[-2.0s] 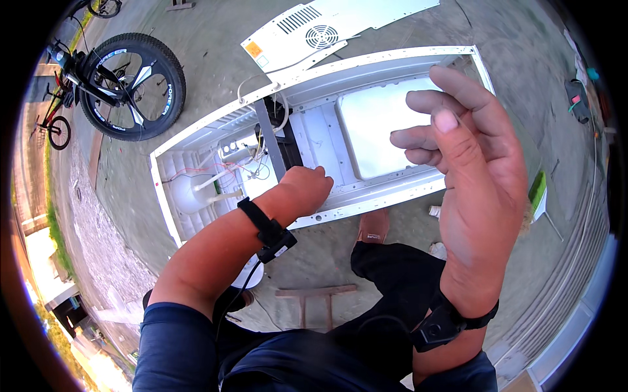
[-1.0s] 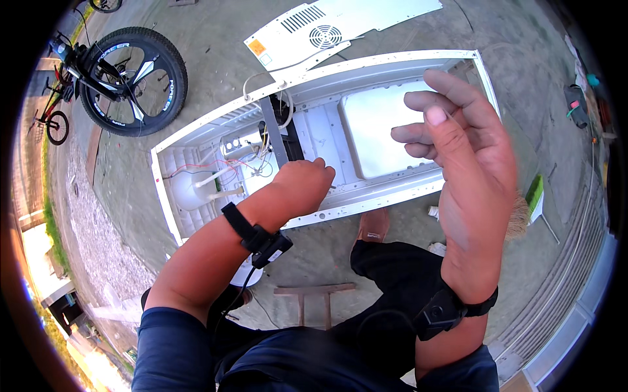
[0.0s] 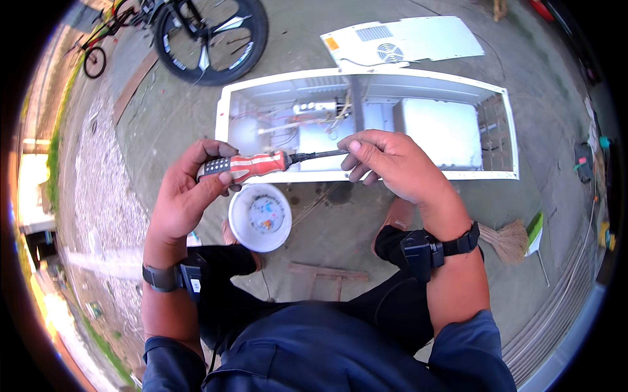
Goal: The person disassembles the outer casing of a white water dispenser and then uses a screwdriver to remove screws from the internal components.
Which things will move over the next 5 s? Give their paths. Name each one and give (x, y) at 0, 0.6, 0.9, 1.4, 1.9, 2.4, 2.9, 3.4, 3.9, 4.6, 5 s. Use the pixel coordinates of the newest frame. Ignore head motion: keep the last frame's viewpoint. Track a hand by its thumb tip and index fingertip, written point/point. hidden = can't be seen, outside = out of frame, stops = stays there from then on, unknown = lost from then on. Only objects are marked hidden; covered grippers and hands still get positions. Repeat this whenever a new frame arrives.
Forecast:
screwdriver with stars-and-stripes handle: (267, 163) (182, 213) (199, 195) (367, 146) (386, 156) (392, 164) (395, 167) (396, 167) (395, 168) (413, 171) (404, 169)
left hand: (229, 176)/(230, 153) (158, 232)/(157, 215) (180, 208)/(175, 191) (351, 152)/(354, 130) (373, 162)/(381, 155) (378, 168)/(387, 163) (381, 169)/(389, 165) (380, 170)/(389, 166) (383, 174)/(387, 167) (408, 173)/(401, 179) (380, 163)/(381, 148)
right hand: (350, 144)/(341, 150) (248, 206)/(246, 183) (344, 96)/(340, 80) (511, 91)/(489, 79) (514, 93)/(488, 84) (501, 82)/(478, 77) (497, 77)/(476, 75) unknown

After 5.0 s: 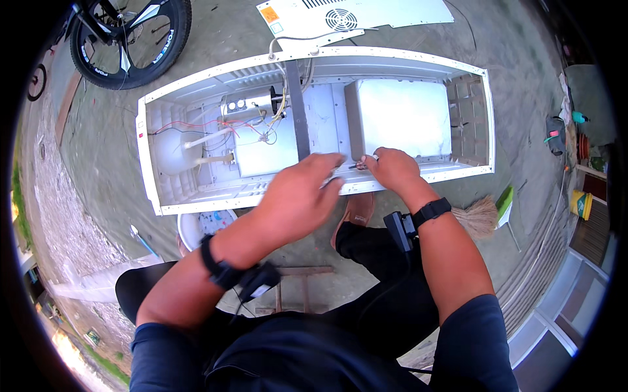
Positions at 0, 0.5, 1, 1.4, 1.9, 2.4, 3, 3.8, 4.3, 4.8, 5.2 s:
left hand: (334, 182)/(334, 160) (215, 247)/(215, 228) (210, 249)/(209, 230) (212, 244)/(211, 226) stops
right hand: (365, 159)/(378, 163) (369, 165)/(379, 154) (361, 165)/(378, 160) (367, 160)/(382, 156) (368, 163)/(383, 157) (366, 162)/(382, 155) (371, 162)/(386, 156) (371, 156)/(384, 151) stops

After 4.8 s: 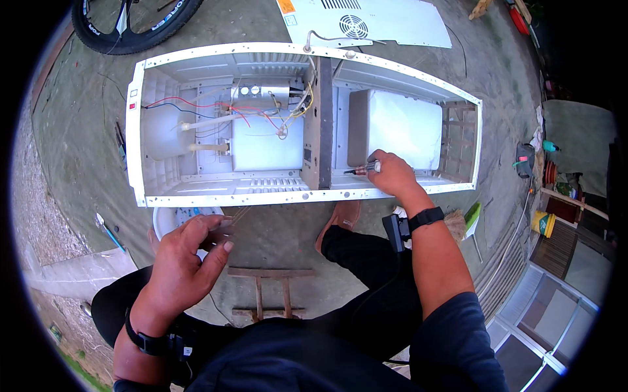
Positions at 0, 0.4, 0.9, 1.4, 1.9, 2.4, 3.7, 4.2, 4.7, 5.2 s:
screwdriver with stars-and-stripes handle: (362, 170) (363, 168) (363, 170) (362, 169) (364, 168) (364, 168) (363, 169) (376, 162) (347, 212) (325, 210)
left hand: (221, 246)/(220, 224) (221, 247)/(220, 223) (221, 246)/(219, 223) (220, 246)/(217, 222) (227, 247)/(220, 223) (222, 247)/(219, 222) (220, 247)/(219, 222) (222, 243)/(222, 217) (255, 262)/(245, 214) (221, 264)/(223, 252)
right hand: (367, 169)/(378, 164) (367, 164)/(379, 162) (367, 165)/(379, 162) (368, 163)/(380, 160) (369, 163)/(382, 159) (368, 166)/(381, 157) (366, 169)/(379, 163) (384, 160)/(393, 154) (392, 205)/(384, 183) (369, 201)/(360, 182)

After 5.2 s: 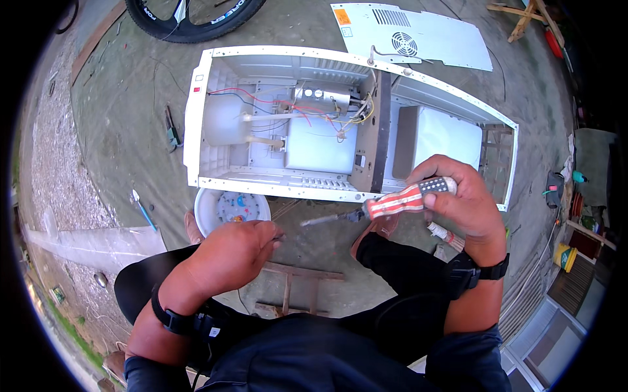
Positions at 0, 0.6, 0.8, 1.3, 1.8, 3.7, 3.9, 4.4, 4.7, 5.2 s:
screwdriver with stars-and-stripes handle: (385, 206) (499, 171) (488, 189) (453, 192) (443, 191) stops
left hand: (272, 249)/(275, 238) (270, 230)/(273, 211) (271, 222)/(278, 198) (288, 212)/(297, 182) (284, 204)/(296, 180) stops
right hand: (423, 200)/(417, 184) (520, 175)/(516, 171) (500, 188)/(501, 185) (460, 194)/(466, 191) (449, 192)/(457, 192) (445, 189)/(452, 192) (446, 192)/(451, 191) (444, 191)/(448, 193) (443, 192)/(451, 196) (447, 189)/(453, 192)

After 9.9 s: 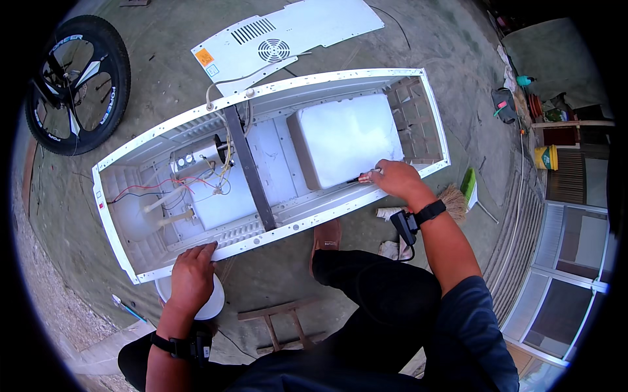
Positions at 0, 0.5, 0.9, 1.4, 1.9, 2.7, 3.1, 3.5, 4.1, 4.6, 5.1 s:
screwdriver with stars-and-stripes handle: (365, 176) (369, 176) (385, 154) (396, 141) (396, 162) (495, 138) (520, 270) (485, 320) (185, 318) (233, 353) hidden
left hand: (210, 267)/(212, 246) (210, 268)/(213, 246) (211, 267)/(213, 245) (216, 265)/(212, 251) (203, 261)/(197, 252) (276, 319)/(248, 292) (475, 341)/(459, 307) (485, 331)/(477, 312) (223, 330)/(212, 324) (253, 363)/(249, 355) (306, 386)/(301, 379)
right hand: (372, 177)/(380, 168) (376, 174)/(384, 165) (404, 146)/(405, 145) (421, 142)/(416, 139) (425, 165)/(416, 159) (519, 156)/(507, 142) (516, 291)/(505, 263) (470, 338)/(473, 309) (538, 232)/(533, 206) (461, 79)/(449, 67) (409, 51)/(403, 46)

